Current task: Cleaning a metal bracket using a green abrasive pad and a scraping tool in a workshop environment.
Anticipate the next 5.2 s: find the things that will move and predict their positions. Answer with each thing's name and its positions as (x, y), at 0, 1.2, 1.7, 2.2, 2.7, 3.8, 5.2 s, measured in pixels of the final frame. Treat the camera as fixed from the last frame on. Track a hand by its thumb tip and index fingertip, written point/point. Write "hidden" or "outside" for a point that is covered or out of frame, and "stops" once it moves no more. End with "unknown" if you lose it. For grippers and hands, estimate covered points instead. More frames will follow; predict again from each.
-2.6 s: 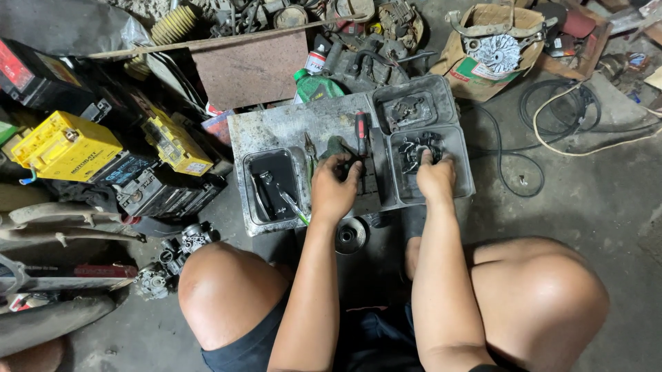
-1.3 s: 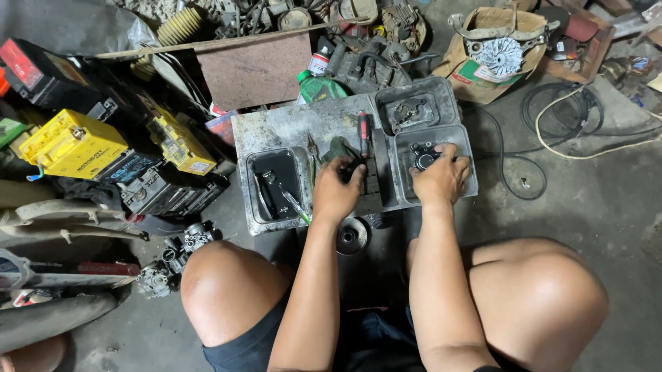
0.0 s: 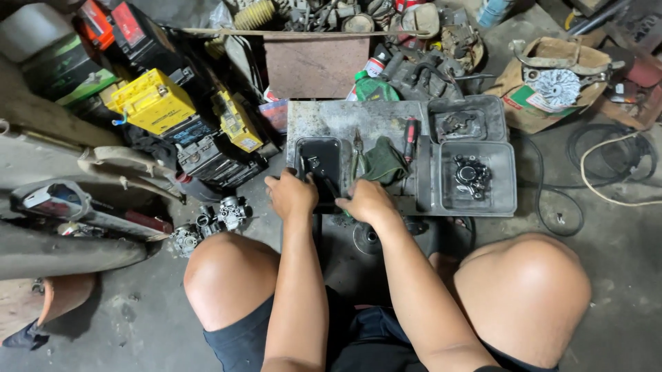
curved metal bracket with pins: (301, 169) (292, 153) (297, 151) (294, 151) (293, 155) (321, 153) (324, 158)
green-handled toothbrush: (339, 196) (341, 172) (336, 157) (339, 148) (321, 164) (335, 148) (334, 154)
left hand: (311, 175)/(296, 177) (293, 165)/(294, 168) (296, 158)/(308, 162) (291, 160)/(307, 164) (281, 162)/(304, 164) (323, 164)/(323, 165) (342, 167)/(326, 156)
right hand: (340, 204)/(351, 198) (375, 176)/(372, 177) (355, 158)/(366, 166) (360, 152)/(365, 162) (352, 162)/(355, 172) (359, 168)/(354, 175) (365, 165)/(358, 170)

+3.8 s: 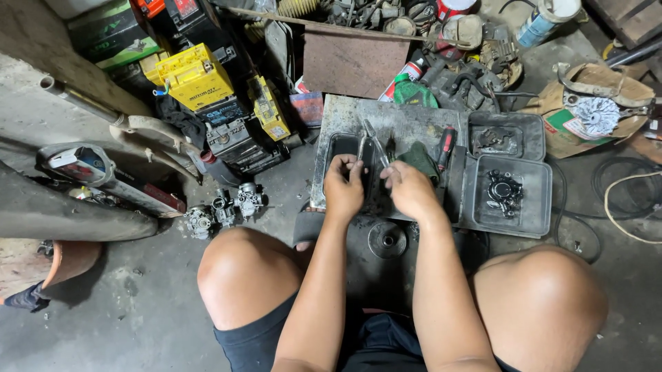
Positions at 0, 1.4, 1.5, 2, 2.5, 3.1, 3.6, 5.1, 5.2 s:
curved metal bracket with pins: (360, 151) (363, 157) (366, 158) (368, 154) (347, 150) (343, 146) (394, 171) (354, 150) (354, 150)
green-handled toothbrush: (379, 148) (384, 154) (388, 151) (392, 150) (386, 179) (373, 207) stops
left hand: (358, 162)/(357, 163) (377, 168)/(362, 154) (383, 173)/(366, 154) (379, 170)/(361, 146) (343, 158)/(346, 150) (336, 154)/(340, 148) (376, 165)/(383, 162) (350, 159)/(364, 156) (350, 158)/(364, 156)
right hand: (393, 171)/(385, 178) (403, 169)/(393, 173) (404, 166)/(397, 167) (410, 165)/(403, 164) (402, 190)/(396, 187) (381, 199)/(383, 193) (410, 151)/(400, 169) (413, 180)/(433, 165) (416, 180)/(431, 167)

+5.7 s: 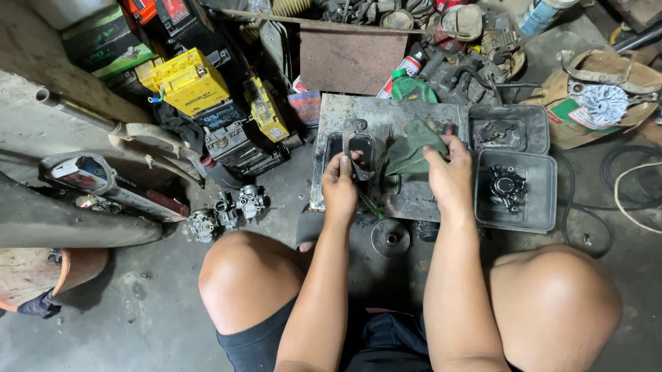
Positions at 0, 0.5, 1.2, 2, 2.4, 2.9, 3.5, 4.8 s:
curved metal bracket with pins: (348, 148) (349, 147) (371, 151) (403, 156) (406, 157) (408, 157) (398, 150) (402, 181)
dark green cleaning cloth: (415, 148) (422, 153) (454, 156) (457, 159) (463, 160) (459, 161) (463, 154) (446, 186)
left hand: (343, 158)/(356, 157) (343, 159)/(357, 156) (359, 156)/(375, 165) (390, 165)/(401, 176) (395, 170)/(404, 179) (399, 169)/(404, 176) (383, 164)/(396, 172) (385, 178)/(398, 175)
right hand: (424, 149)/(427, 141) (430, 155)/(435, 140) (444, 159)/(440, 134) (419, 163)/(426, 142) (422, 163)/(427, 147) (424, 160)/(429, 151) (427, 154)/(424, 139) (417, 188)/(412, 177)

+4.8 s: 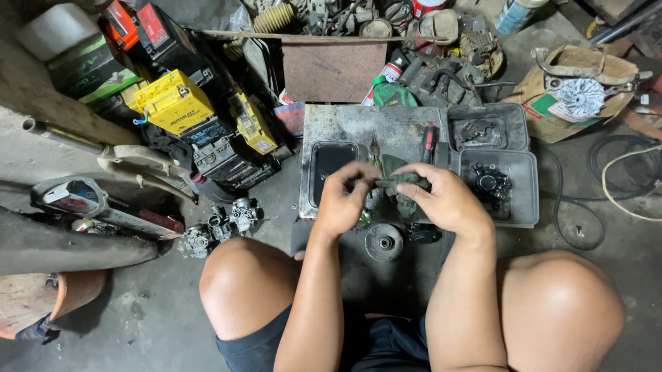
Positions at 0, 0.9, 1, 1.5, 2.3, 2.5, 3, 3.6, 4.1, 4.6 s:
curved metal bracket with pins: (386, 183) (384, 136) (382, 134) (387, 136) (398, 150) (397, 171) (385, 150) (377, 163) (388, 184) (382, 181)
dark green cleaning cloth: (399, 186) (397, 165) (398, 165) (403, 168) (407, 171) (417, 164) (395, 169) (418, 158) (416, 159) (407, 160)
left hand: (369, 181)/(381, 176) (403, 181)/(389, 150) (396, 176)/(389, 147) (394, 184)/(393, 162) (389, 192)/(394, 175) (388, 197)/(399, 185) (372, 179)/(383, 180) (374, 164)/(362, 195) (380, 176)/(367, 198) (372, 165)/(363, 194)
right hand: (401, 188)/(396, 178) (406, 160)/(405, 147) (403, 160)/(404, 145) (401, 163)/(408, 151) (400, 160)/(414, 146) (413, 150)/(428, 139) (384, 166)/(402, 152) (423, 148)/(436, 141) (399, 151)/(407, 145) (397, 157)/(404, 142)

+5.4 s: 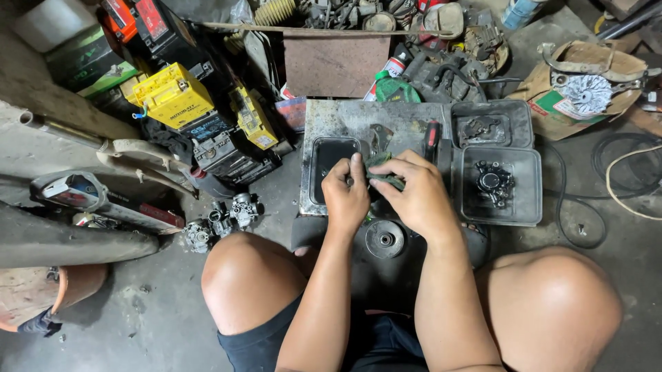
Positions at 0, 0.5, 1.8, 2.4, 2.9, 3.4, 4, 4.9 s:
curved metal bracket with pins: (368, 153) (372, 152) (368, 160) (357, 150) (338, 153) (369, 155) (381, 142) (421, 131)
dark green cleaning cloth: (386, 174) (392, 162) (386, 167) (371, 187) (386, 183) (395, 181) (403, 185) (402, 172)
left hand: (356, 157)/(360, 185) (356, 156)/(366, 186) (357, 155)/(367, 173) (348, 155)/(356, 167) (329, 163)/(347, 173) (360, 178)/(380, 177) (376, 165)/(381, 157) (391, 158)/(398, 160)
right hand: (374, 182)/(371, 172) (384, 162)/(384, 152) (375, 162)/(378, 152) (364, 194)/(364, 179) (382, 193)/(377, 184) (385, 195)/(386, 168) (402, 171)/(394, 161) (427, 156)/(422, 153)

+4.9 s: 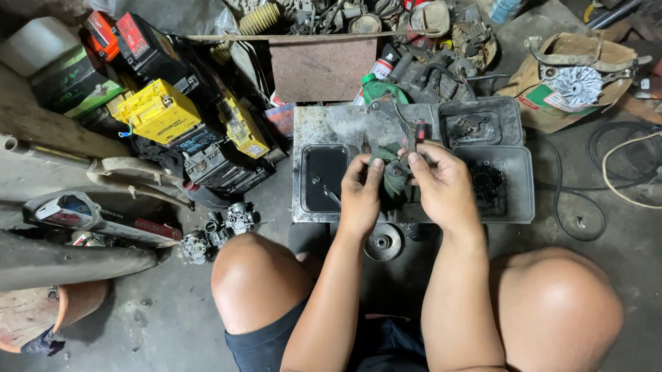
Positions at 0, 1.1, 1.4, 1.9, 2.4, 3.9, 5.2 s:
curved metal bracket with pins: (407, 132) (413, 124) (396, 133) (399, 139) (398, 155) (398, 157) (436, 152)
dark green cleaning cloth: (391, 174) (399, 171) (387, 166) (387, 171) (371, 160) (374, 172) (395, 164)
left hand: (379, 161)/(386, 162) (391, 159)/(390, 154) (394, 166)/(381, 159) (390, 165)/(382, 163) (353, 155)/(349, 144) (353, 157)/(353, 149) (390, 165)/(385, 149)
right hand: (414, 157)/(409, 153) (416, 146)/(417, 141) (398, 158)/(402, 150) (406, 159)/(406, 153) (411, 166)/(406, 162) (416, 168)/(405, 165) (447, 159)/(435, 161)

